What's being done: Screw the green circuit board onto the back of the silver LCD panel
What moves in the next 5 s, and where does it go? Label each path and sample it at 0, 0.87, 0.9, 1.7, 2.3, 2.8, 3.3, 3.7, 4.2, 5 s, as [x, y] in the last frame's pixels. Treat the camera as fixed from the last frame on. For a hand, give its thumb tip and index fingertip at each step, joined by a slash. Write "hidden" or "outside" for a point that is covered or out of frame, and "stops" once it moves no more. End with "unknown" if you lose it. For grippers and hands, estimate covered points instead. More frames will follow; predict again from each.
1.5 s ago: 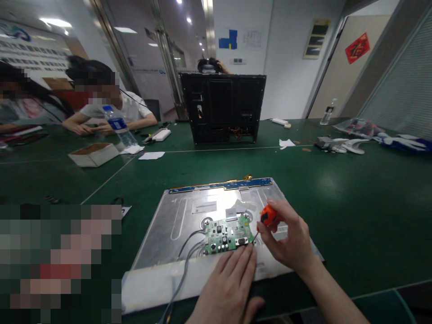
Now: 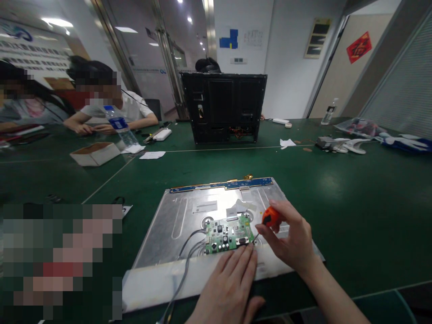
right hand: [262, 224]/[268, 204] [263, 226]/[266, 205] [265, 226]/[267, 204] [266, 227]/[264, 202] [261, 225]/[261, 205] [267, 224]/[268, 202] [267, 221]/[270, 206] [264, 223]/[273, 205] [271, 221]/[267, 203] [267, 224]/[267, 205]

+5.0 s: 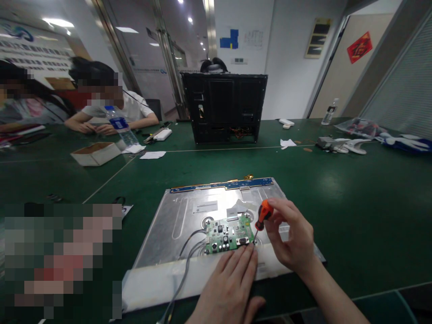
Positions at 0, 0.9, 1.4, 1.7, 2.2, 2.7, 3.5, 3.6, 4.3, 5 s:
orange and black screwdriver: [264, 214] [271, 221] [266, 215] [268, 217] [267, 215] [268, 217] [267, 216] [266, 213] [267, 219] [266, 218]
right hand: [268, 224]/[268, 205] [262, 227]/[276, 210] [270, 224]/[270, 202] [263, 225]/[271, 205] [269, 224]/[272, 202] [265, 221]/[270, 205] [264, 221]/[267, 200] [267, 222]/[271, 199] [263, 221]/[266, 207] [263, 224]/[265, 202]

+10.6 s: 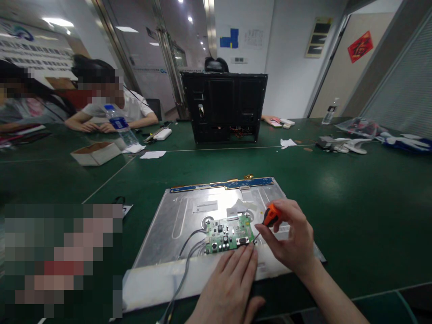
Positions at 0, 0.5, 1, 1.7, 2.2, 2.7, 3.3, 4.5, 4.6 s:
left hand: [259, 295]/[260, 254] [259, 295]/[260, 255] [259, 294]/[262, 255] [260, 296]/[262, 254] [259, 295]/[261, 255] [259, 294]/[262, 255] [259, 294]/[261, 255] [245, 241]/[254, 242] [245, 240]/[254, 242]
right hand: [263, 225]/[273, 206] [267, 224]/[272, 199] [264, 222]/[268, 200] [266, 223]/[270, 198] [263, 223]/[267, 198] [262, 222]/[267, 197] [261, 223]/[266, 197] [265, 223]/[270, 199] [264, 223]/[269, 198]

